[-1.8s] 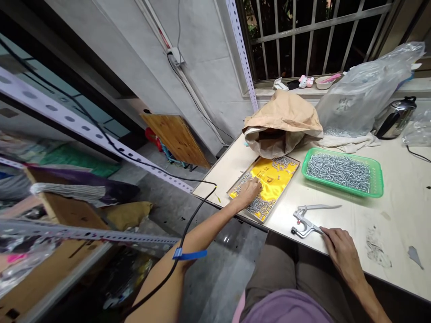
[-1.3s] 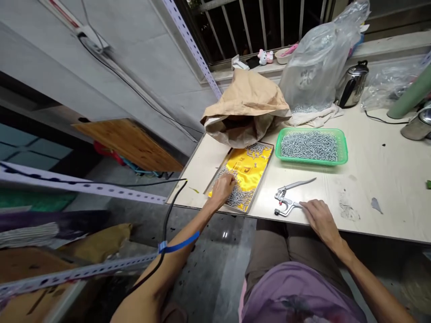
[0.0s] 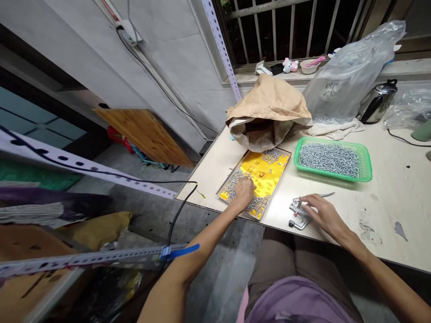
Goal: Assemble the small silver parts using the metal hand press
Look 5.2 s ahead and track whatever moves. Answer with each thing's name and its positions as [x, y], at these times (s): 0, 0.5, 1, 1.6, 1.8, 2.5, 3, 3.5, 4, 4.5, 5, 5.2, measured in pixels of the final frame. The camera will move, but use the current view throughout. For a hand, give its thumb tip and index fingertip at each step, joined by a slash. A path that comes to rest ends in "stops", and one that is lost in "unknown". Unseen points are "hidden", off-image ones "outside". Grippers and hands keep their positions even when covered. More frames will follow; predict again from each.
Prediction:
metal hand press: [301, 214] [304, 216] [302, 216] [303, 218] [302, 218] [301, 218] [303, 217] [305, 215] [315, 213] [315, 217] [302, 215] [304, 214]
small silver part: hidden [291, 215] [294, 217] [293, 224] [293, 224] [294, 224] [294, 225] hidden hidden hidden hidden hidden
left hand: [252, 185]/[251, 187] [290, 213]/[288, 214] [297, 221]/[291, 224] [296, 226]/[292, 228] [296, 226]/[292, 228] [300, 227]/[292, 228] [302, 227]/[292, 228] [302, 220]/[300, 215] [313, 224]/[315, 207] [314, 221]/[312, 215] [290, 217]/[283, 219] [293, 220]/[286, 223]
right hand: [303, 203]/[297, 200] [322, 222]/[315, 219] [324, 221]/[318, 224] [323, 215]/[318, 216] [323, 199]/[315, 198] [313, 198]/[314, 199] [316, 224]/[313, 199] [317, 221]/[316, 211] [319, 226]/[321, 211] [318, 219]/[319, 217] [316, 228]/[312, 218] [318, 220]/[315, 221]

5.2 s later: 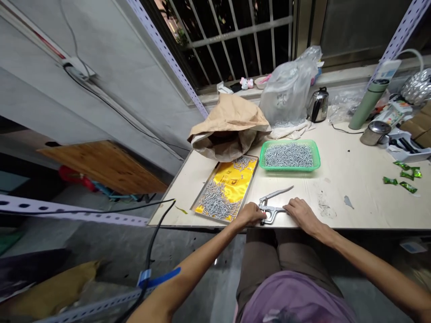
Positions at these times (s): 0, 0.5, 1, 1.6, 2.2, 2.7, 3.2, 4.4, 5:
left hand: [266, 215]/[259, 219] [266, 219]/[264, 221] [267, 205]/[263, 211] [225, 176]/[227, 177] [219, 182]/[220, 183] [256, 214]/[257, 216] [263, 215]/[264, 217] [271, 219]/[266, 222] [273, 219]/[265, 223]
right hand: [287, 210]/[285, 212] [292, 208]/[289, 211] [293, 209]/[288, 208] [294, 208]/[288, 208] [292, 208]/[287, 207] [294, 208]/[287, 208] [293, 208]/[288, 209] [287, 196]/[282, 195] [278, 185]/[280, 188]

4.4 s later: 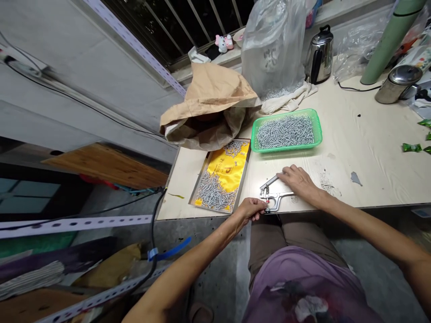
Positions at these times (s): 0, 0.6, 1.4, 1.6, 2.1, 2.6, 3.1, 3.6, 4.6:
left hand: [270, 205]/[266, 208] [273, 205]/[265, 209] [291, 206]/[294, 207] [292, 204]/[296, 203] [273, 197]/[274, 197] [273, 201]/[267, 208] [272, 204]/[265, 208] [275, 205]/[266, 209] unknown
right hand: [286, 179]/[280, 179] [276, 169]/[278, 171] [278, 168]/[279, 171] [278, 166]/[278, 169] [277, 166]/[276, 169] [277, 167]/[275, 170] [278, 167]/[275, 170] [278, 167]/[276, 171] [289, 196]/[283, 180]

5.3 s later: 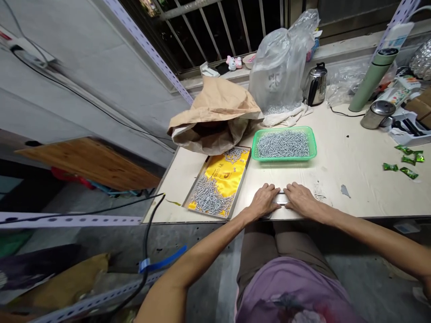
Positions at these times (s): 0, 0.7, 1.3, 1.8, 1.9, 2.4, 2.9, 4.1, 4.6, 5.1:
metal hand press: [281, 196] [262, 205] [264, 206] [255, 199] [254, 196] [254, 196] [254, 196] [254, 196] [258, 198] [267, 199]
left hand: [279, 206]/[279, 193] [289, 217]/[289, 201] [293, 218]/[294, 210] [288, 203]/[294, 198] [272, 196]/[278, 191] [214, 178]/[216, 183] [215, 171]/[217, 172] [217, 182]/[216, 185] [218, 178]/[219, 181] [258, 201]/[257, 203]
right hand: [286, 204]/[285, 194] [288, 190]/[287, 188] [255, 210]/[256, 212] [265, 138]/[265, 138] [275, 138]/[275, 137] [296, 205]/[289, 201] [293, 207]/[287, 200] [291, 207]/[286, 198] [292, 204]/[288, 200] [282, 201]/[278, 199]

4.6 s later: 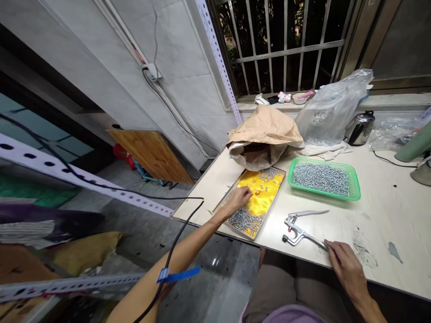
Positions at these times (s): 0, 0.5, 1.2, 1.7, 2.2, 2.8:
metal hand press: [299, 230] [304, 232] [313, 236] [310, 238] [312, 238] [322, 235]
small silver part: hidden [286, 230] [295, 241] [295, 246] [295, 246] hidden
left hand: [251, 193]/[251, 197] [287, 230]/[285, 231] [300, 242]/[292, 244] [298, 247]/[293, 249] [298, 242]/[291, 247] [315, 242]/[317, 224]
right hand: [329, 246]/[323, 239] [314, 239]/[309, 234] [322, 238]/[315, 237] [313, 243]/[308, 213] [317, 243]/[317, 228] [322, 243]/[322, 229]

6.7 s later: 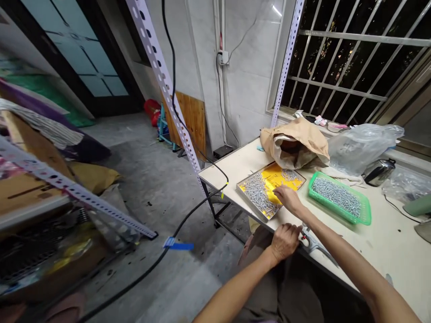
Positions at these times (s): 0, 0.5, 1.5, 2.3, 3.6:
small silver part: hidden hidden [316, 277] [304, 237] [299, 244]
left hand: [298, 235]/[301, 226] [299, 238]/[303, 231] [319, 276]/[317, 274] [309, 236]/[301, 238] [302, 245]/[297, 246]
right hand: [276, 192]/[273, 194] [268, 185]/[267, 188] [317, 279]/[313, 258] [338, 254]/[330, 244] [331, 256]/[323, 254]

